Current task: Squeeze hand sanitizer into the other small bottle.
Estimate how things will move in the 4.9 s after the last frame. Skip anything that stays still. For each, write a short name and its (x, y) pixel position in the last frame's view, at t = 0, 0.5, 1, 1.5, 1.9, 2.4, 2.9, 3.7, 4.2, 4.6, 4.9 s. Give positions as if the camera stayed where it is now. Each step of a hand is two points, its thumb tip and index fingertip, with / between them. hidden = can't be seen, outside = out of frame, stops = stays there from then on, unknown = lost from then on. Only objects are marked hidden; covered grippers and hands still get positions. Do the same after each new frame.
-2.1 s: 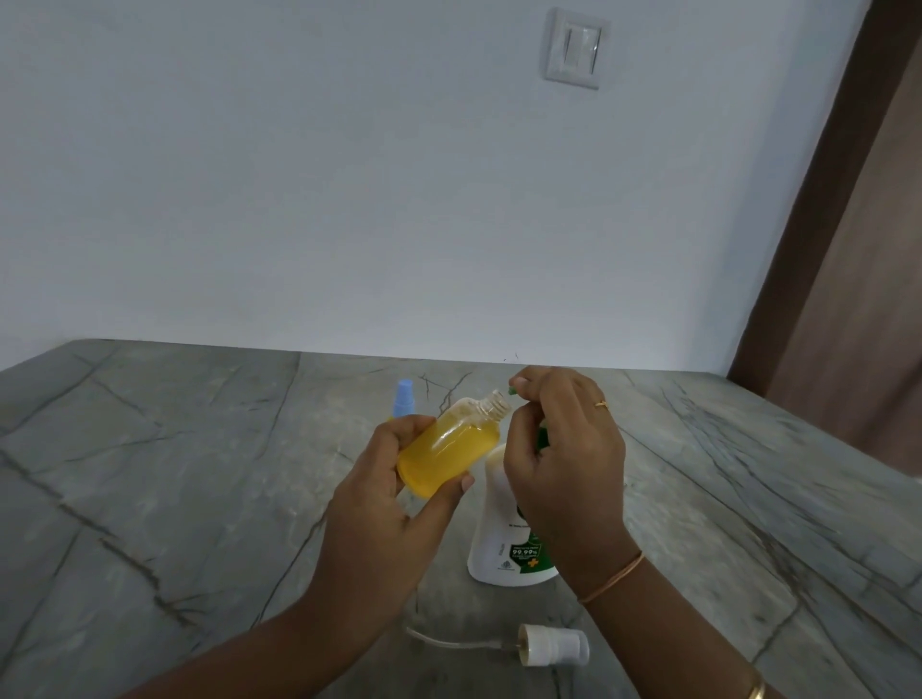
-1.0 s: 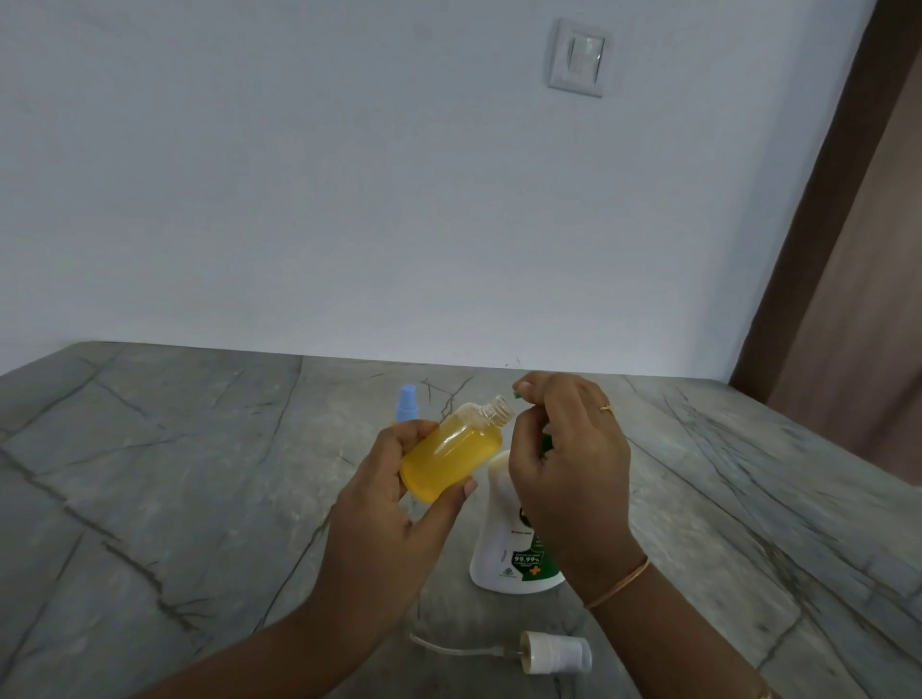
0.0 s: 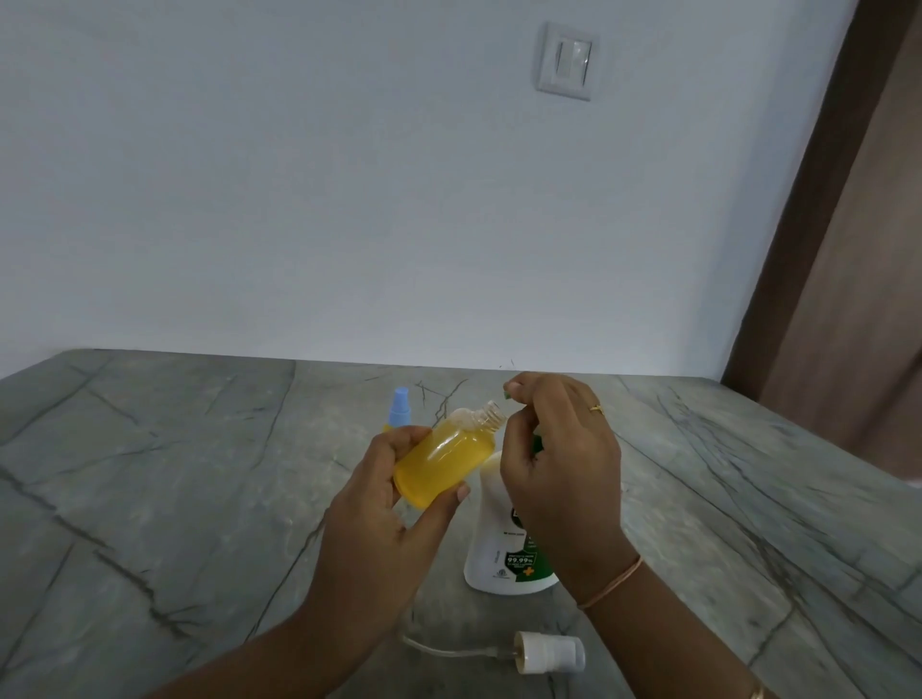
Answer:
left hand: (474, 497)/(442, 444) (474, 496)/(441, 444) (477, 496)/(444, 446) (477, 497)/(446, 448) (478, 500)/(445, 447) (478, 500)/(443, 447) (481, 497)/(445, 444) (483, 489)/(458, 447) (498, 490)/(457, 452) (486, 493)/(450, 450) (483, 486)/(449, 448)

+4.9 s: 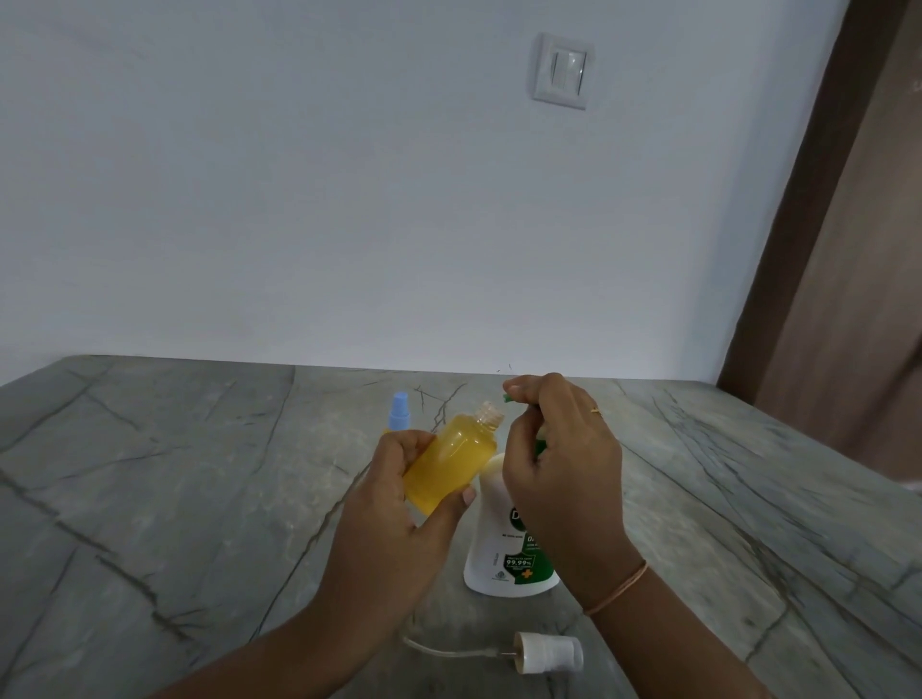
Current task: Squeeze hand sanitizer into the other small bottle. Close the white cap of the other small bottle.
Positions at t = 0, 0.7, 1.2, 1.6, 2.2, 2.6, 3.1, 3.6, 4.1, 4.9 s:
small clear bottle of yellow liquid: (451, 461) (453, 462) (442, 478) (384, 521) (389, 554) stops
white spray cap with tube: (539, 653) (539, 653) (539, 653) (539, 653) (527, 580) (502, 528) (401, 428) (401, 466) (389, 488) (388, 498)
left hand: (481, 488)/(448, 451) (483, 495)/(449, 454) (478, 507)/(446, 457) (419, 539)/(389, 486) (426, 567)/(381, 507) (427, 565)/(383, 498) (423, 557)/(378, 490) stops
right hand: (530, 405)/(510, 394) (526, 412)/(508, 400) (532, 411)/(508, 378) (496, 524)/(483, 516) (502, 569)/(497, 547) (473, 510)/(460, 500) (383, 433)/(376, 407) (383, 467)/(375, 442) (372, 489)/(351, 439) (378, 477)/(357, 456)

